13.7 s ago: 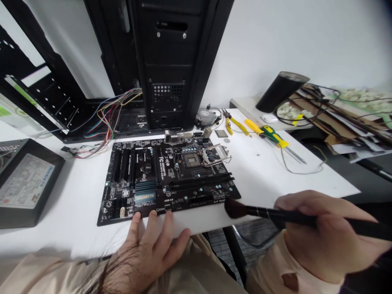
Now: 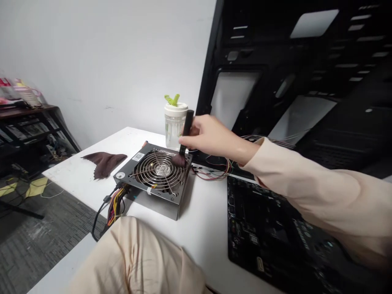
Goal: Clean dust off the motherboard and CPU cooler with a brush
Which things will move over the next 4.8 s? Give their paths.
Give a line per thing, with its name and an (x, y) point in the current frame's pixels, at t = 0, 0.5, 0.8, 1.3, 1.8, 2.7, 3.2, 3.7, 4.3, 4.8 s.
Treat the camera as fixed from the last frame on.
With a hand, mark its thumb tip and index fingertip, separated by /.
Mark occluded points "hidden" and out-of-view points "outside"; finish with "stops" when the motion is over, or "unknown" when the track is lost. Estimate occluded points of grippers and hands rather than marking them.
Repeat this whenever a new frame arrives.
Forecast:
black-handled dusting brush: (185, 137) (213, 141) (278, 154) outside (383, 204) outside outside outside outside outside
right hand: (179, 142)/(180, 140) (212, 148)/(215, 148) (271, 138)/(276, 149) outside (361, 206)/(379, 210) (380, 200)/(386, 203) (375, 203)/(378, 206) outside outside outside

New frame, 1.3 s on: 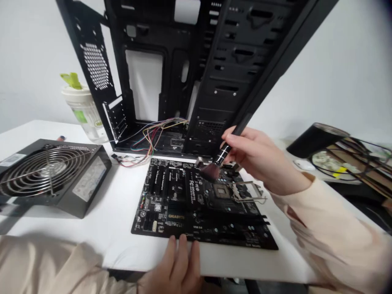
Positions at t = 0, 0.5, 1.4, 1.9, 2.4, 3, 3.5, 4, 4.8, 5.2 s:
black-handled dusting brush: (228, 145) (221, 158) (231, 154) (228, 157) (251, 144) (265, 134) (253, 139) (229, 158) (204, 184) (207, 189)
left hand: (200, 279)/(199, 254) (194, 285)/(201, 263) (191, 287)/(202, 266) unknown
right hand: (218, 139)/(223, 142) (212, 162)/(219, 162) (221, 156)/(223, 157) (221, 158)/(224, 159) (242, 143)/(247, 146) (250, 133)/(253, 138) (242, 140)/(246, 144) (217, 162)/(213, 158) (202, 190)/(195, 188) (203, 195)/(197, 195)

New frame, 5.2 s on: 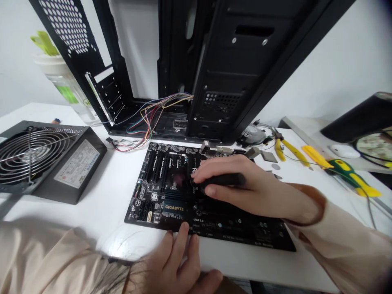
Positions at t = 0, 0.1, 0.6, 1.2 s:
black-handled dusting brush: (208, 180) (217, 175) (206, 182) (201, 159)
right hand: (203, 187)/(196, 186) (205, 180)/(199, 179) (205, 192)/(197, 189) (202, 157)/(197, 158)

